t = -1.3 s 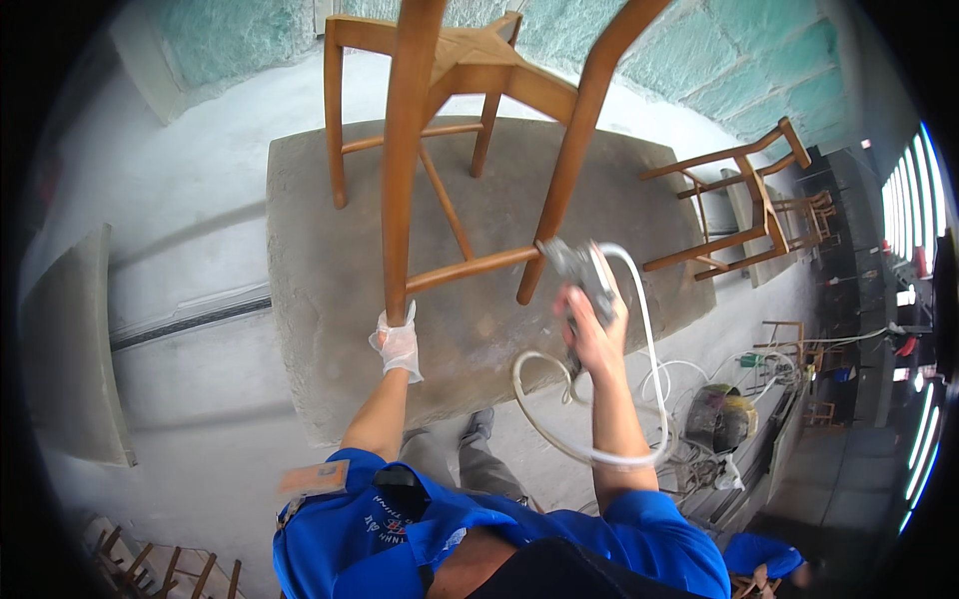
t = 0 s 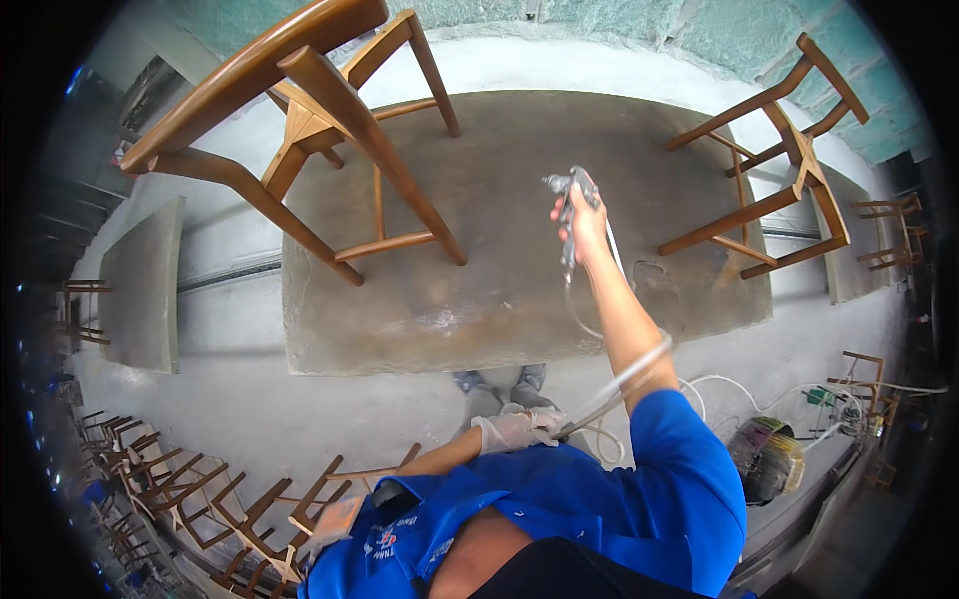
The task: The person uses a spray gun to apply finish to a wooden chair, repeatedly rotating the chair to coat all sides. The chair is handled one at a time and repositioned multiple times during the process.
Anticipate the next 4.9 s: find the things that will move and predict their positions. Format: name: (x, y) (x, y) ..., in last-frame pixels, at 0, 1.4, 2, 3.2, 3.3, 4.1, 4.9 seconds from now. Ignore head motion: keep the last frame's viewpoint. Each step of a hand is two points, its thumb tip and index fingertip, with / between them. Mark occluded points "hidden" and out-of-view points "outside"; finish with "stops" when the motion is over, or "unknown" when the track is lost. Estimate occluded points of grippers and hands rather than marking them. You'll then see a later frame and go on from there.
metal spray gun with hoses: (575, 198) (540, 169) (587, 117) (568, 215) (568, 224) (564, 317) (484, 370)
left hand: (554, 441)/(563, 422) (542, 418)/(535, 418) (549, 403)/(544, 390) (545, 439)/(539, 424) (543, 439)/(537, 423) (425, 485)/(425, 468) (318, 451)/(329, 436)
right hand: (573, 187)/(574, 174) (535, 160)/(535, 156) (588, 114)/(572, 112) (556, 211)/(553, 217) (557, 215)/(554, 222) (568, 315)/(556, 308) (481, 370)/(479, 361)

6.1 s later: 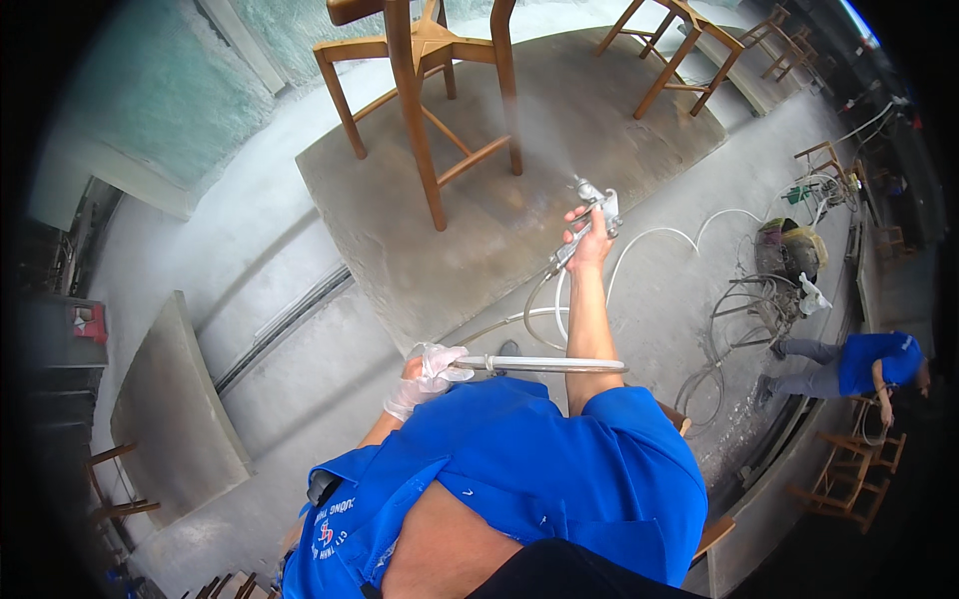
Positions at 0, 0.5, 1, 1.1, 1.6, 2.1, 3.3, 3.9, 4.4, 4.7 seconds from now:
metal spray gun with hoses: (598, 205) (591, 187) (593, 181) (582, 190) (541, 239) (532, 258) (435, 268) (326, 226) (255, 34) outside
left hand: (458, 374)/(463, 356) (469, 363)/(473, 344) (481, 360)/(484, 342) (476, 359)/(479, 345) (467, 385)/(462, 371) (410, 375)/(408, 365) (354, 393)/(357, 377) (338, 366)/(344, 369) (325, 379)/(322, 373) (333, 387)/(336, 370)
right hand: (594, 206)/(590, 198) (592, 189)/(579, 185) (602, 188)/(590, 171) (589, 192)/(573, 186) (536, 237)/(532, 237) (523, 255)/(539, 243) (442, 294)/(419, 258) (363, 271)/(291, 202) (239, 60)/(264, 26) outside

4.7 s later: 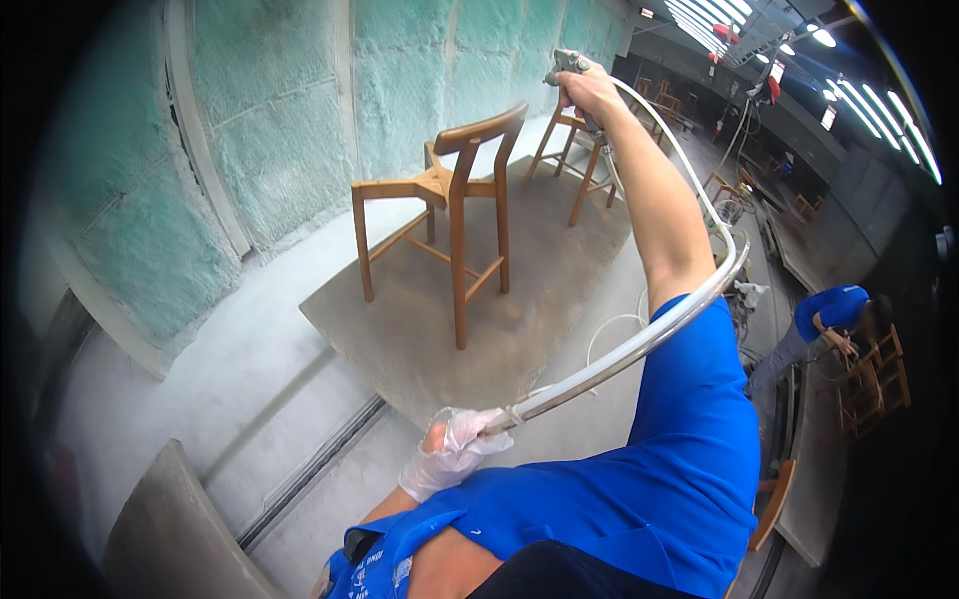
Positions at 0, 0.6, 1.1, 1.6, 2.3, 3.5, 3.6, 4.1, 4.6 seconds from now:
wooden chair frame: (442, 195) (442, 195) (442, 195) (450, 198) (418, 230) (493, 176) (488, 181) (455, 195) (461, 212)
metal spray gun with hoses: (569, 72) (646, 103) (621, 233) (624, 275) (621, 283) (671, 266) (671, 270) (651, 270) (665, 272)
left hand: (501, 443)/(504, 420) (533, 430)/(516, 421) (388, 440)/(385, 451) (357, 208)/(344, 199) (292, 251)/(280, 252) (439, 185)/(412, 184) (433, 192)/(407, 191) (395, 225)/(381, 229) (457, 264)/(434, 297)
right hand: (555, 76)/(553, 71) (639, 108)/(624, 81) (634, 254)/(611, 219) (632, 291)/(615, 263) (625, 296)/(612, 271) (668, 273)/(665, 257) (666, 275)/(664, 261) (648, 279)/(644, 259) (666, 277)/(656, 263)

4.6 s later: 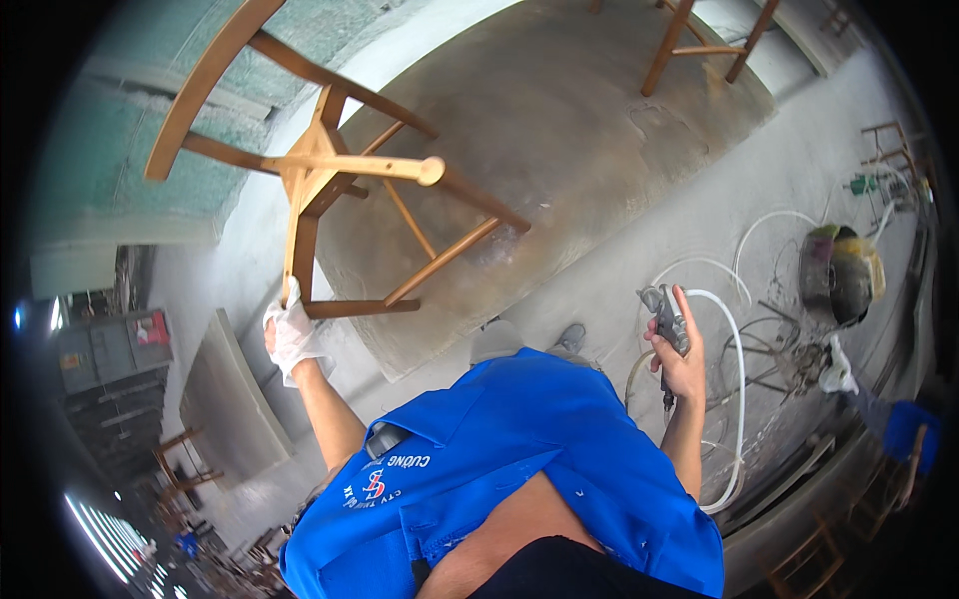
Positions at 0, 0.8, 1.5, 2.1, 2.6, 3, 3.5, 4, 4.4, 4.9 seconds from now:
metal spray gun with hoses: (667, 320) (597, 132) (422, 105) (429, 56) (528, 70) (519, 89) (538, 85) (527, 7) (551, 18) (545, 9)
left hand: (292, 279)/(285, 305) (580, 287)/(573, 248) (612, 272)/(610, 276) (636, 252)/(634, 239) unknown
right hand: (655, 335)/(673, 288) (591, 141)/(584, 105) (422, 119)/(406, 94) (431, 65)/(405, 57) (530, 77)/(500, 75) (524, 99)/(505, 80) (532, 82)/(526, 83) (538, 5)/(520, 12) (555, 17)/(540, 27) (546, 5)/(532, 16)

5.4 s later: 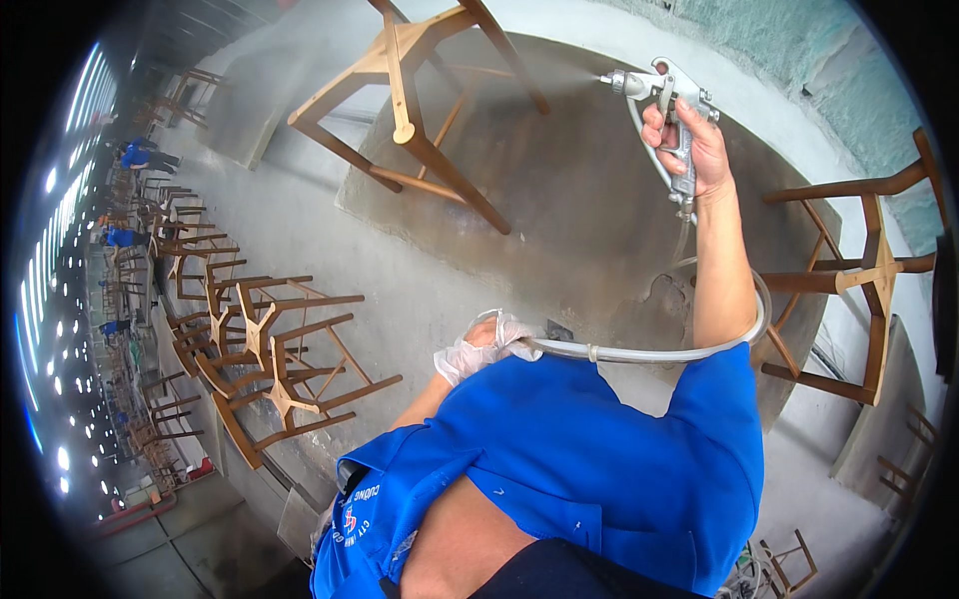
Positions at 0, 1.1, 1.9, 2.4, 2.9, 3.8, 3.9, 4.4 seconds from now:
metal spray gun with hoses: (670, 97) (618, 350) (487, 335) (374, 334) (349, 313) (400, 231) (406, 214) (411, 141)
left hand: (524, 353)/(532, 338) (413, 374)/(424, 367) (316, 278)/(320, 276) (282, 259)/(285, 260) (280, 265)/(285, 268) (290, 264)/(295, 263) (290, 262)/(295, 261) (282, 252)/(282, 254)
right hand: (677, 103)/(647, 98) (623, 367)/(622, 340) (487, 328)/(491, 327) (370, 337)/(380, 323) (345, 317)/(353, 302) (392, 226)/(416, 218) (397, 210)/(421, 201) (401, 140)/(422, 120)

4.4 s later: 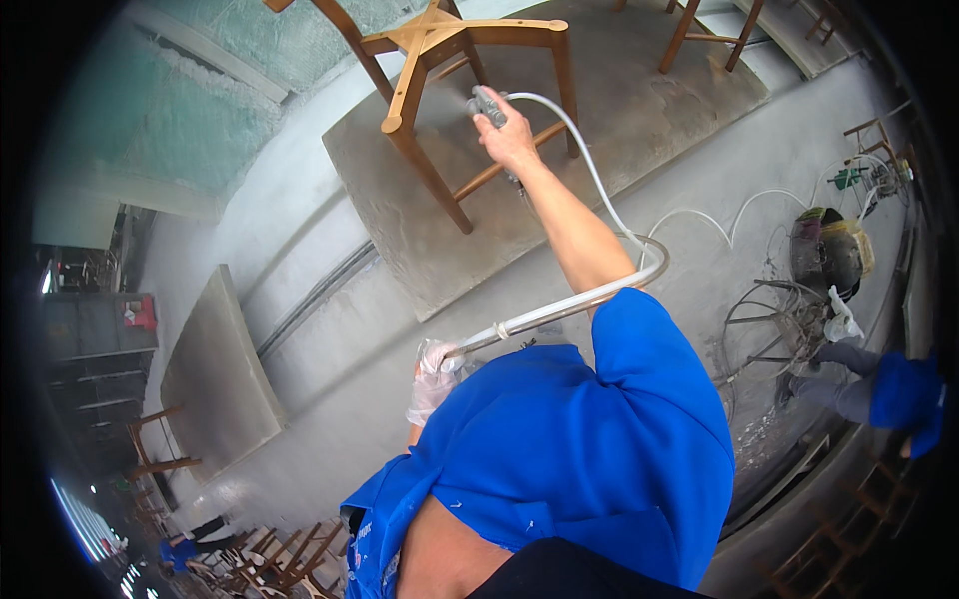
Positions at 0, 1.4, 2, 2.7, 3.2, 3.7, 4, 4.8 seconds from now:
metal spray gun with hoses: (487, 109) (617, 246) (618, 241) (638, 241) (601, 270) (597, 276) (487, 283) (428, 244)
left hand: (458, 357)/(461, 357) (505, 360)/(514, 347) (491, 365)/(499, 352) (487, 360)/(497, 351) (495, 366)/(506, 354) (466, 365)/(479, 355) (424, 380)/(433, 371) (352, 367)/(360, 362)
right hand: (477, 117)/(481, 86) (611, 244)/(607, 244) (626, 250)/(615, 225) (636, 237)/(635, 235) (607, 271)/(598, 260) (577, 307)/(602, 262) (502, 311)/(468, 261) (432, 261)/(420, 213)

